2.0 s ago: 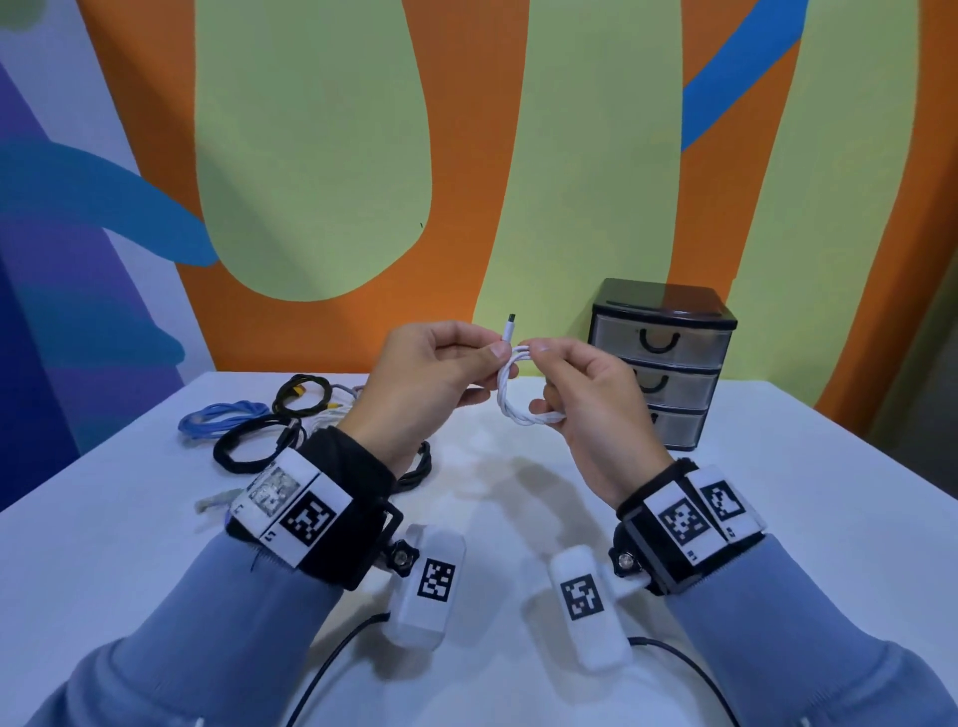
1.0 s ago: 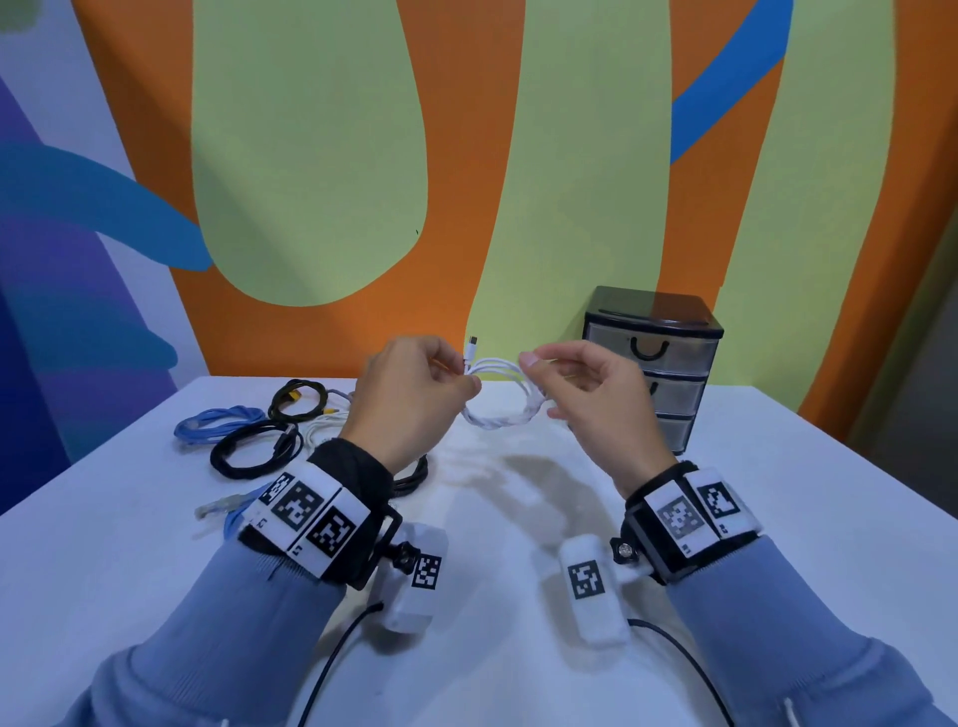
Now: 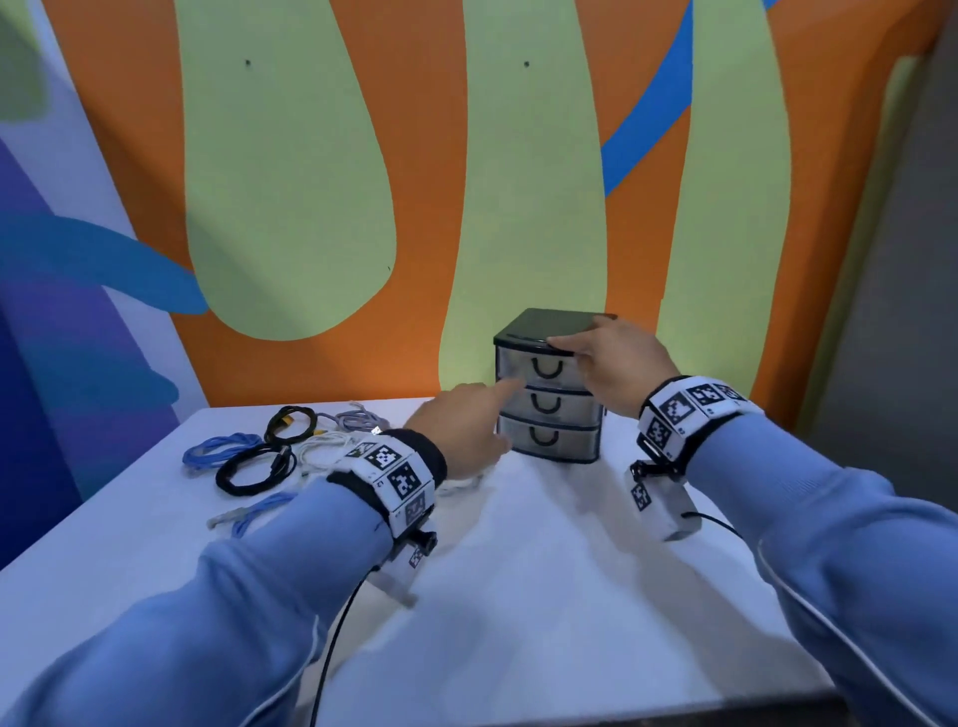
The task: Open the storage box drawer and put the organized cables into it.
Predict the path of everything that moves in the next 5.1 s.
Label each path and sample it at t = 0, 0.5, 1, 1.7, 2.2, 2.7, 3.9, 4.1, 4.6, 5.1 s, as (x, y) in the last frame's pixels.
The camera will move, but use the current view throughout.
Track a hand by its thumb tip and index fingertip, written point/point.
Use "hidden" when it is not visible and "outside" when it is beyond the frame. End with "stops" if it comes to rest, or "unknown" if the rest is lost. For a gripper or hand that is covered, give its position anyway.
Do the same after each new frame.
white USB cable: (464, 483) (464, 483) (464, 483) (464, 483) (464, 483) (464, 483) hidden hidden hidden (532, 370)
translucent drawer with black handle: (546, 367) (532, 362) (529, 364) (521, 394) (505, 407) stops
left hand: (506, 436)/(522, 380) (516, 425)/(531, 374) (505, 429)/(531, 358) (519, 436)/(517, 398) (509, 460)/(510, 406) unknown
right hand: (586, 343)/(548, 334) (578, 350)/(535, 333) (559, 325)/(547, 337) (568, 341)/(545, 339) (569, 333)/(546, 337) unknown

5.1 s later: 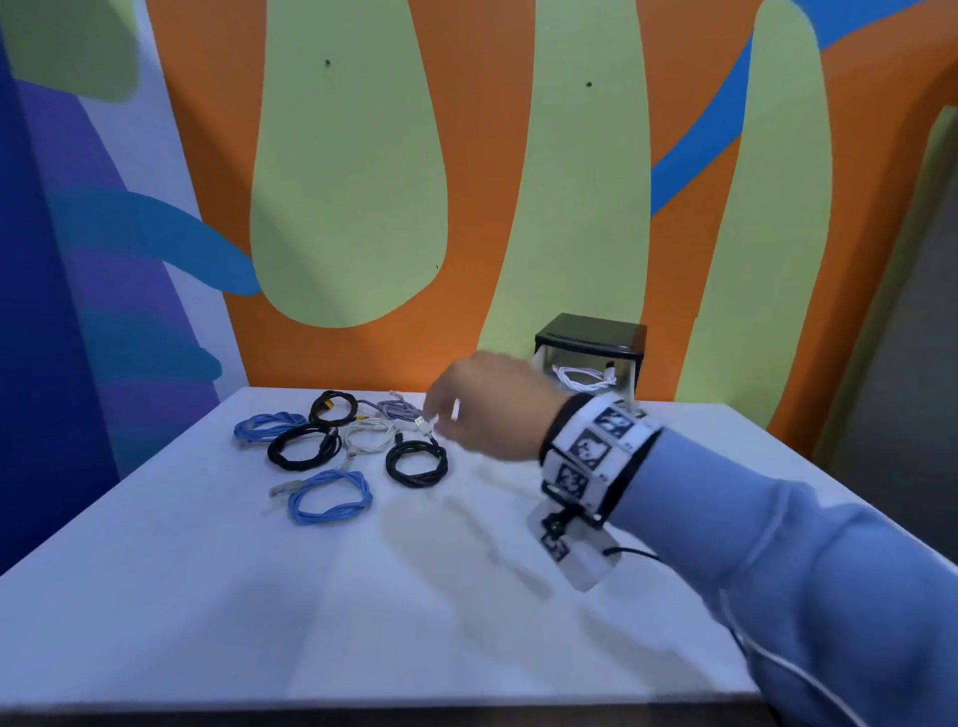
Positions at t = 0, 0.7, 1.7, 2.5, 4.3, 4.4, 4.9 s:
small black coiled cable: (416, 462) hidden (571, 399) hidden hidden hidden hidden
translucent drawer with black handle: (587, 390) (587, 390) (587, 390) (619, 368) (578, 366) stops

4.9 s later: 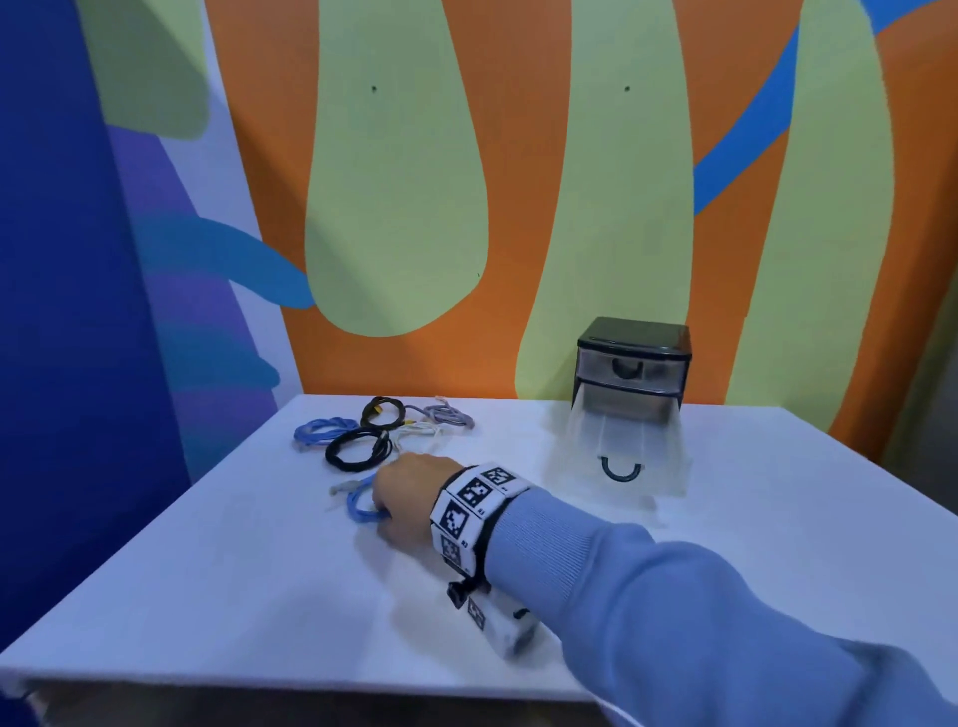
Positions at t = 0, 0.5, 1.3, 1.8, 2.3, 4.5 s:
off-white coiled cable: (416, 438) (416, 438) (416, 438) hidden hidden (628, 444)

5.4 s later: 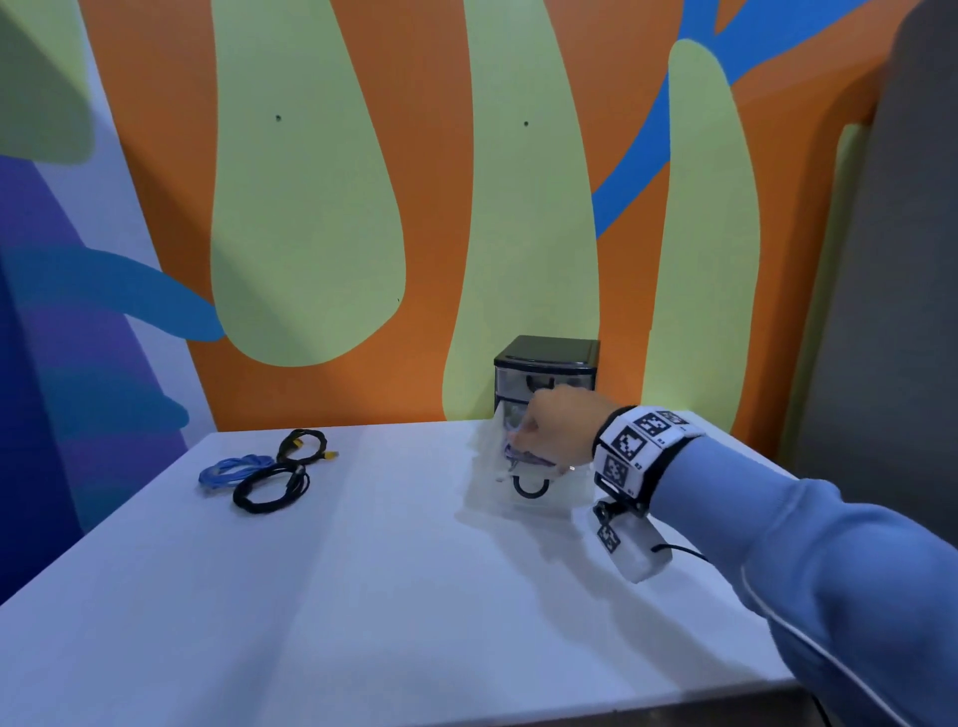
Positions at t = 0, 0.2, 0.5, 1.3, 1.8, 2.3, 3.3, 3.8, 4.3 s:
translucent drawer with black handle: (530, 484) (530, 484) (530, 484) (553, 431) (551, 417) (543, 418) stops
translucent drawer with black handle: hidden hidden hidden (554, 451) (554, 451) (549, 457) (508, 478) stops

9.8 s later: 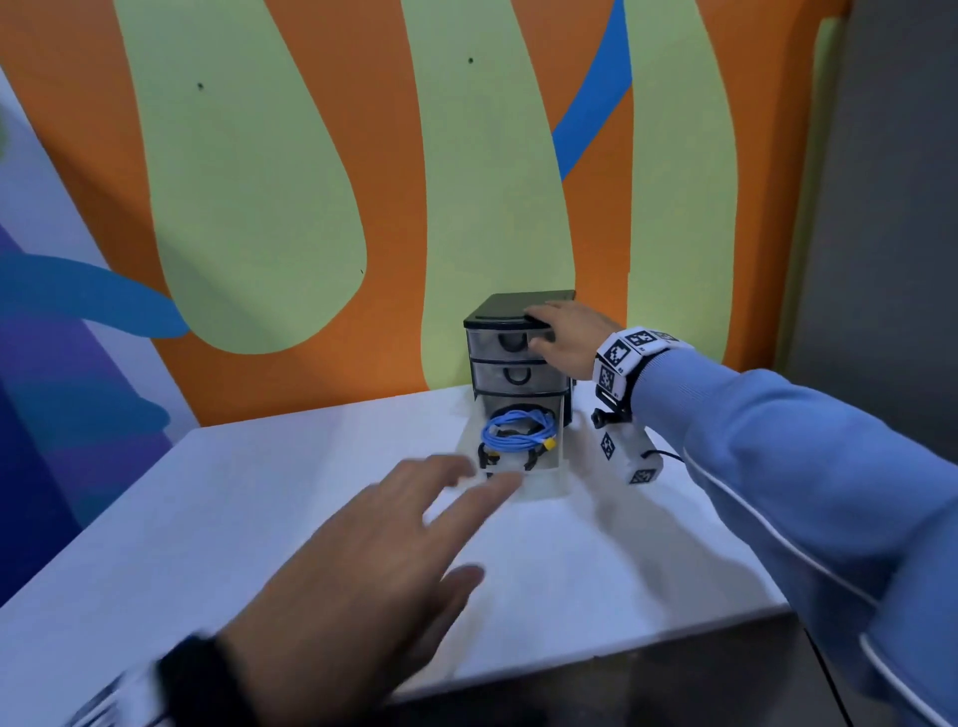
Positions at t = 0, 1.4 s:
translucent drawer with black handle: (512, 471) (541, 407)

